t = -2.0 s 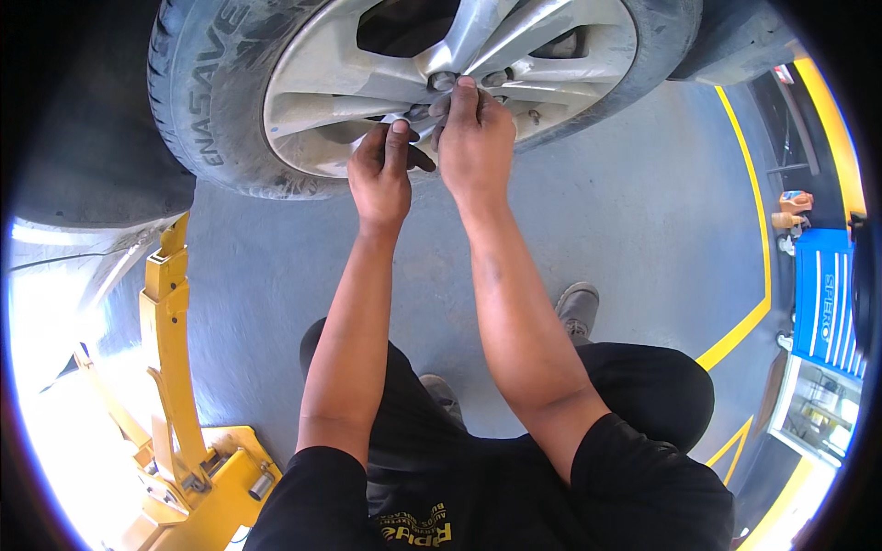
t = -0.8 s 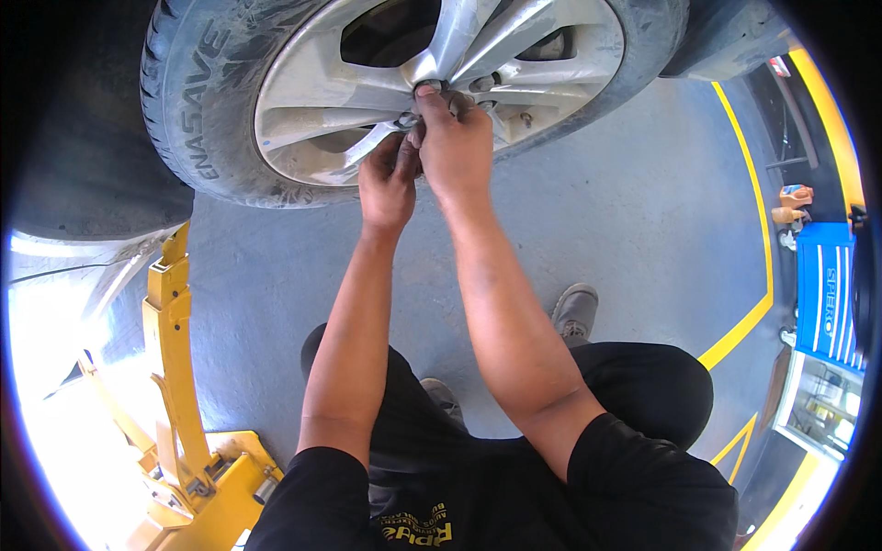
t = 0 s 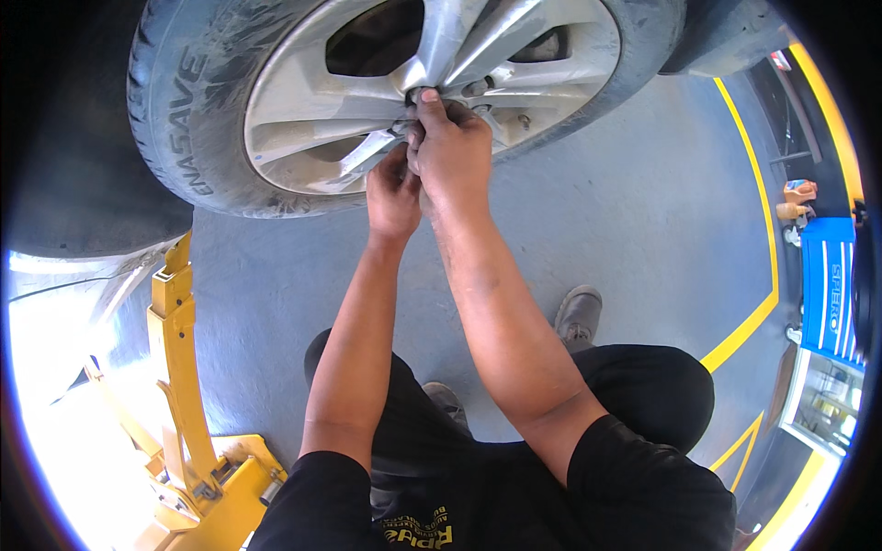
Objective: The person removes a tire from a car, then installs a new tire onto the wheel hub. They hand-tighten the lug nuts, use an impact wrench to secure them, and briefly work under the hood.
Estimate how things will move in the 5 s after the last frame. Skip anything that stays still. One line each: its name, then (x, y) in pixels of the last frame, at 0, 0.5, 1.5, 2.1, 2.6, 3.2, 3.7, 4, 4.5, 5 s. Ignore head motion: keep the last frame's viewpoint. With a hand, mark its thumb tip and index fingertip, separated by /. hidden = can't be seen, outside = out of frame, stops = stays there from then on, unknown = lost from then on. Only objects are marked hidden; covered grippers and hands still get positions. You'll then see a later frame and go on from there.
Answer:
metal lug nut: (475, 88) (475, 88) (468, 88) (442, 95) hidden hidden hidden hidden hidden hidden
left hand: (421, 155)/(424, 158) (458, 163)/(458, 171) (431, 139)/(444, 132) (424, 134)/(428, 128) (695, 309)/(675, 308) unknown
right hand: (424, 93)/(408, 111) (476, 115)/(483, 121) (479, 86)/(444, 110) (458, 94)/(436, 105) (731, 274)/(721, 276) (834, 322)/(829, 320) (828, 321)/(829, 324) (832, 180)/(832, 182) unknown

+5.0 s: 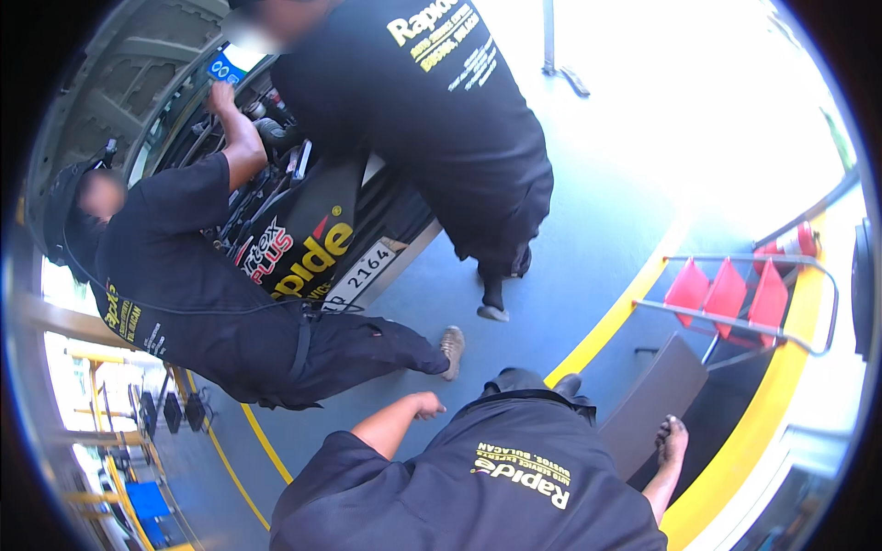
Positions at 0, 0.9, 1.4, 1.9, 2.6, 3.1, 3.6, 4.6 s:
left hand: (446, 410)/(441, 411) (576, 236)/(569, 245) (543, 117)/(546, 126) (535, 74)/(546, 84) (420, 119)/(421, 129) (415, 135)/(405, 144) (410, 143)/(404, 150) (407, 126)/(398, 132)
right hand: (673, 416)/(668, 415) (659, 113)/(658, 119) (520, 22)/(521, 28) (482, 60)/(486, 63) (418, 104)/(420, 107) (414, 93)/(413, 94) (468, 49)/(470, 50) (441, 53)/(444, 60)

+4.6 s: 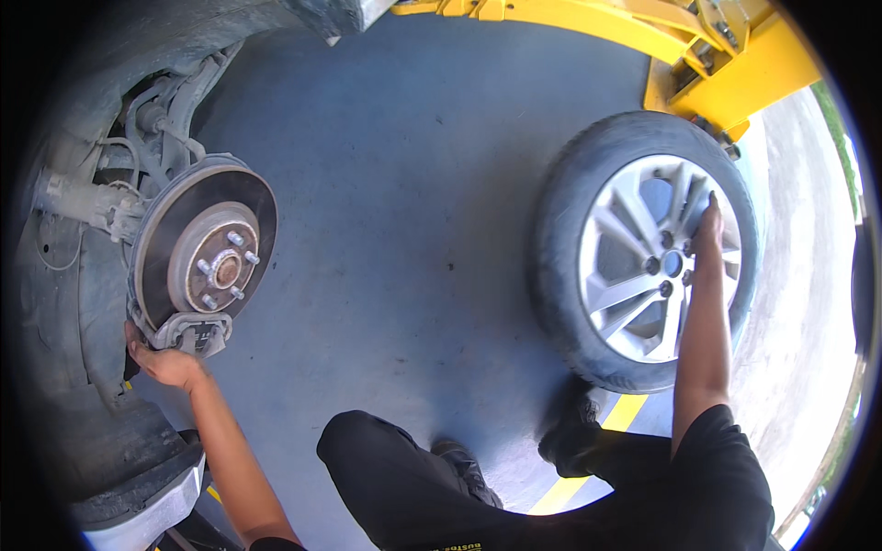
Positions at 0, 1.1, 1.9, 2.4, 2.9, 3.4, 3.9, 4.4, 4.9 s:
tire on silver alloy wheel: (648, 255) (514, 385) (575, 337) (407, 442) (323, 384) (312, 345) (313, 307) (325, 290) (320, 295)
left hand: (135, 348)/(132, 320) outside/(320, 437) (457, 337)/(504, 192) (190, 439)/(196, 397) (236, 469)/(255, 444) (224, 446)/(242, 415) (227, 428)/(238, 397) (258, 421)/(269, 395) (323, 400)/(330, 361)
right hand: (714, 191)/(695, 196) (541, 516)/(524, 467) (765, 363)/(746, 326) outside (192, 492)/(179, 470) (160, 282)/(185, 229) (278, 287)/(350, 247) (274, 388)/(302, 349) (269, 379)/(305, 331)

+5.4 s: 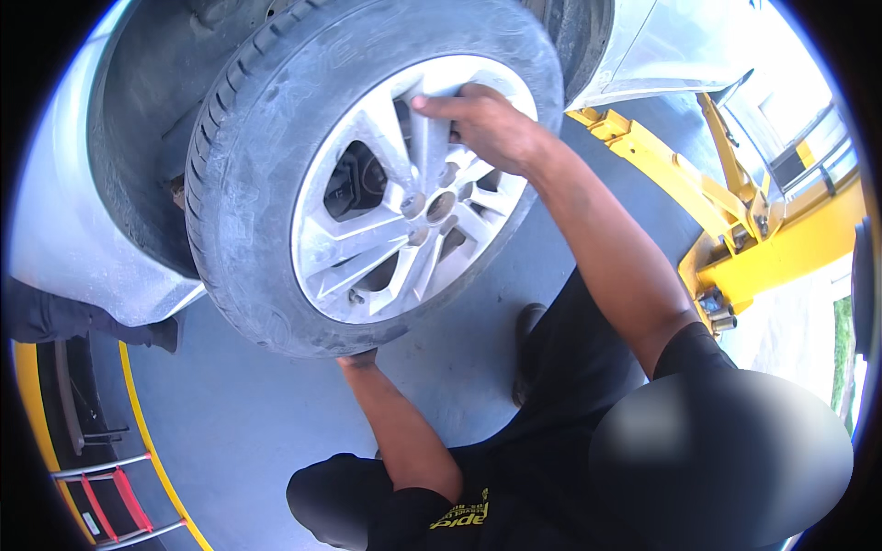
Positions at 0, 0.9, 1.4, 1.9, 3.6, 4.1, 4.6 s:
tire on silver alloy wheel: (383, 179) (389, 178) (389, 181) (387, 197) (382, 201) (386, 174) (398, 176)
left hand: (322, 312)/(340, 290) (301, 311)/(311, 283) (296, 315)/(299, 289) (292, 313)/(293, 287) (313, 309)/(317, 288) (314, 305)/(310, 279) (296, 311)/(300, 296)
right hand: (415, 101)/(428, 118) (393, 122)/(403, 125) (408, 129)/(429, 141) (392, 120)/(406, 121) (424, 129)/(420, 120) (574, 88)/(551, 86) (561, 97)/(544, 105)

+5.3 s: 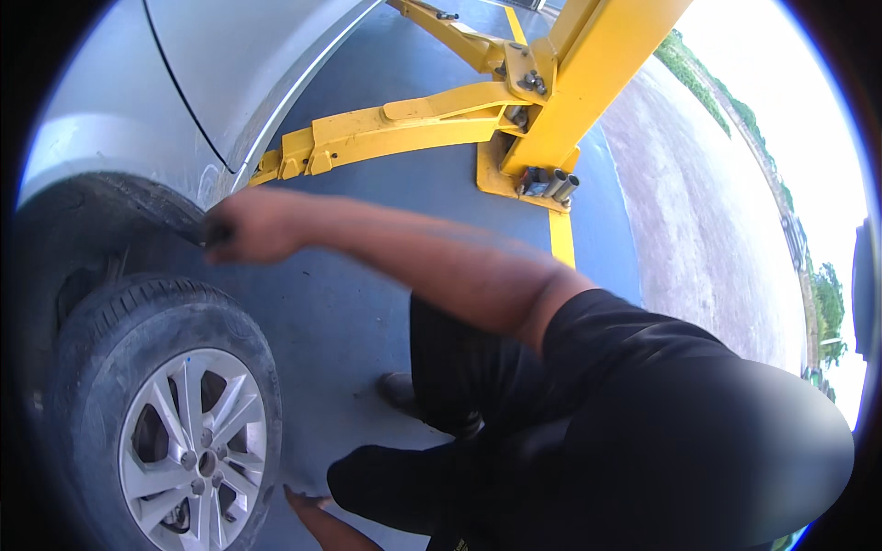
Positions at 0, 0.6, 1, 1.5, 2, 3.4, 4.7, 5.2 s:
handful of lug nuts: (532, 83) hidden hidden hidden (530, 74) (309, 545) (310, 542) (311, 535)
metal lug nut: hidden hidden hidden hidden hidden (201, 449) (184, 433) (184, 428)
left hand: (282, 485)/(289, 491) (349, 487)/(333, 486) (323, 476)/(307, 464) (304, 394)/(292, 393) (333, 376)/(317, 373) (289, 492)/(294, 487) (288, 492)/(293, 486) (285, 476)/(289, 470)
right hand: (222, 251)/(225, 237) (523, 81)/(526, 76) (522, 78)/(524, 77) (523, 82)/(526, 83) (521, 91)/(524, 89) (201, 439)/(202, 429) (188, 413)/(197, 437) (185, 411)/(195, 434)

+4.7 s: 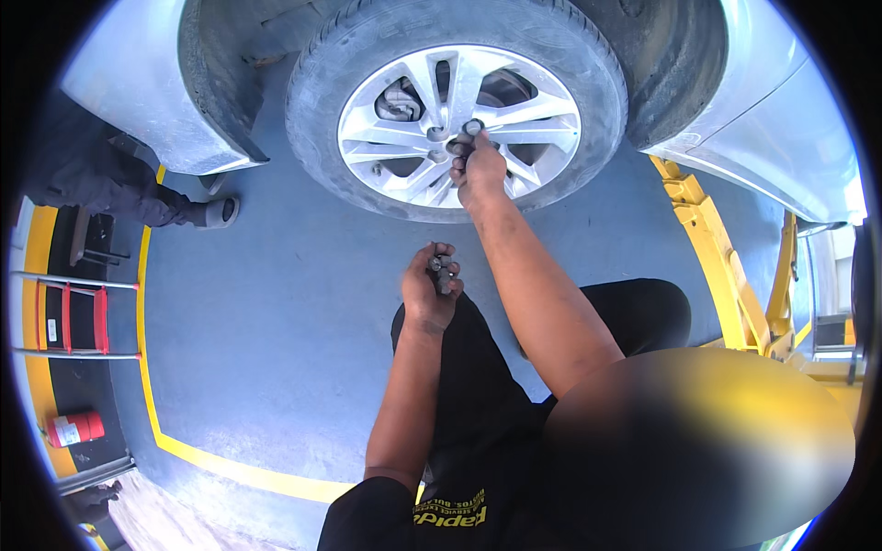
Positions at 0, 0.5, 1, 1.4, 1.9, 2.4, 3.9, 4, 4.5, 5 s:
handful of lug nuts: (442, 274) (453, 268) (461, 257) (462, 252) (457, 236) hidden hidden hidden hidden hidden
metal lug nut: hidden hidden hidden hidden (458, 208) (473, 192) (467, 162) stops
left hand: (429, 245)/(439, 250) (443, 240)/(451, 244) (451, 229)/(460, 230) (448, 223)/(464, 226) (444, 185)/(474, 215) (464, 213)/(462, 211) (472, 203)/(464, 204) (474, 206)/(463, 204) (473, 207)/(463, 203) (461, 204)/(465, 204)
right hand: (485, 133)/(460, 143) (483, 129)/(461, 141) (481, 128)/(459, 140) (471, 128)/(454, 137) (459, 217)/(456, 201) (478, 182)/(473, 191) (476, 164)/(463, 168) stops

